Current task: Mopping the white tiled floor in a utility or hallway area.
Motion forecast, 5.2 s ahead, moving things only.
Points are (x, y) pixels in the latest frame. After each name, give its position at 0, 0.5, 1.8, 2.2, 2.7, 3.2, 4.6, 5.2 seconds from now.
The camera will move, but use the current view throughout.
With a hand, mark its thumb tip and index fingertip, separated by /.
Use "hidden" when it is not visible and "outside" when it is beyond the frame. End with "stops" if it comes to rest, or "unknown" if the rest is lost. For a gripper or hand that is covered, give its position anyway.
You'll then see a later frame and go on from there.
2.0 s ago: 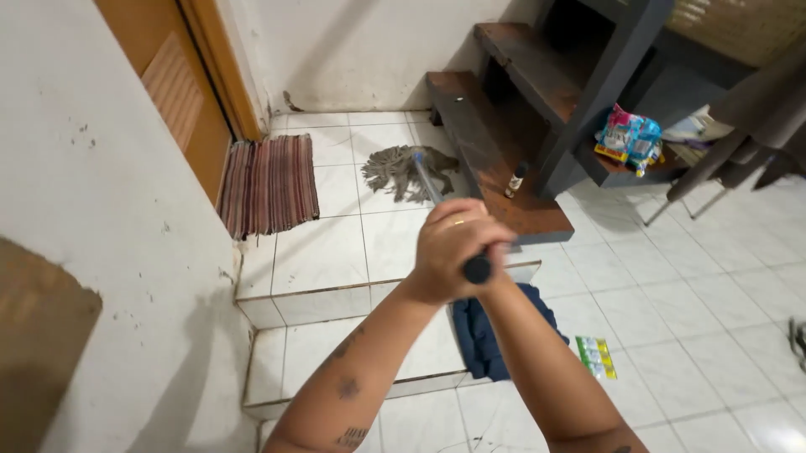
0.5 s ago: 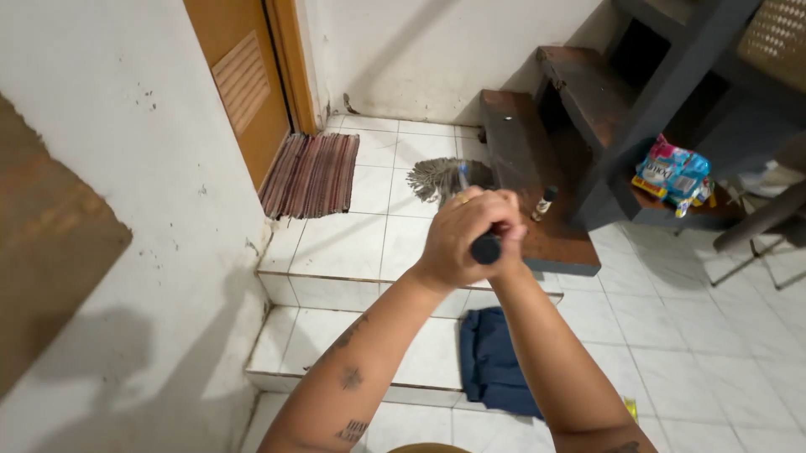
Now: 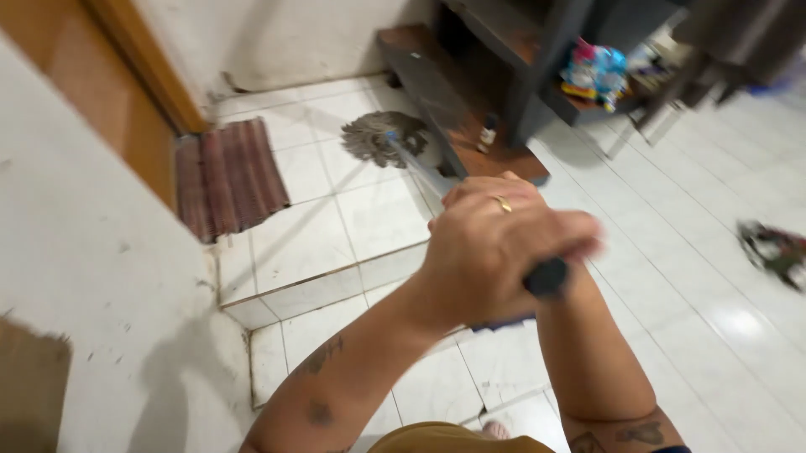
gray string mop with long handle: (421, 167) (392, 143) (547, 148) (564, 148) (543, 179) (395, 191) (462, 201) (447, 186)
left hand: (576, 246)/(576, 225) (484, 229)/(481, 220) (574, 213)/(560, 201) (586, 202)/(583, 192) (594, 220)/(588, 210) (466, 247)/(461, 241) (527, 250)/(524, 244) (474, 254)/(460, 223)
right hand: (451, 205)/(449, 212) (416, 240)/(421, 228) (594, 247)/(602, 233) (641, 224)/(653, 219) (660, 253)/(671, 245) (465, 297)/(480, 293) (574, 298)/(582, 290) (495, 280)/(502, 268)

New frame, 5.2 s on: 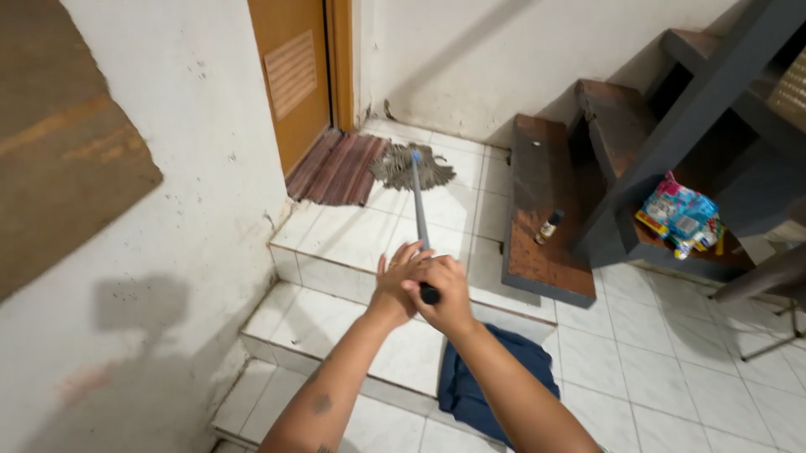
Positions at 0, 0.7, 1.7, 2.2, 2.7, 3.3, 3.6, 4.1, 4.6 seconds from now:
gray string mop with long handle: (419, 205) (364, 161) (309, 152) (384, 196) (410, 206) (379, 189) (364, 173) (326, 145) (309, 155)
left hand: (428, 280)/(431, 249) (378, 233)/(386, 211) (347, 240)/(359, 220) (401, 288)/(404, 264) (442, 292)/(445, 275) (417, 257)/(416, 253) (373, 241)/(377, 220) (332, 207)/(337, 193) (351, 231)/(356, 231)
right hand: (403, 283)/(414, 277) (347, 221)/(355, 214) (289, 216)/(297, 222) (372, 288)/(377, 281) (402, 300)/(416, 294) (356, 264)/(379, 267) (334, 233)/(340, 232) (272, 195)/(286, 197) (240, 222)/(250, 226)

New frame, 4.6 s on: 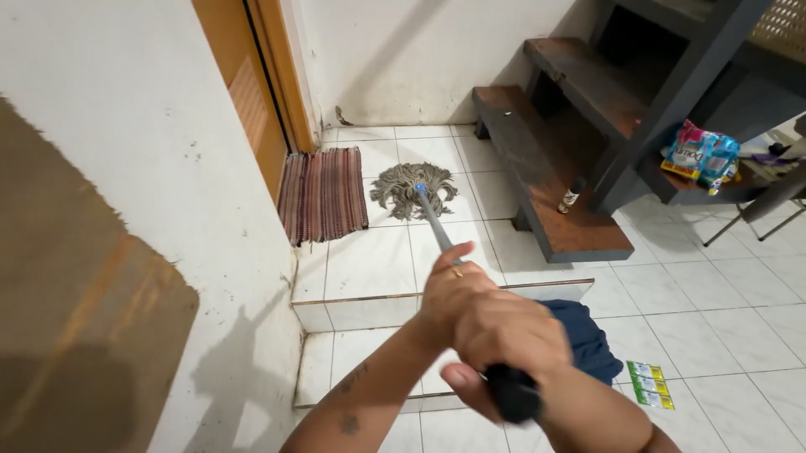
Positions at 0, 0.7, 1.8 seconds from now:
gray string mop with long handle: (435, 223) (580, 230) (508, 197)
left hand: (484, 287)/(489, 284) (689, 339)/(695, 294) (552, 275)/(544, 271)
right hand: (441, 345)/(467, 349) (582, 289)/(583, 283) (505, 261)/(504, 240)

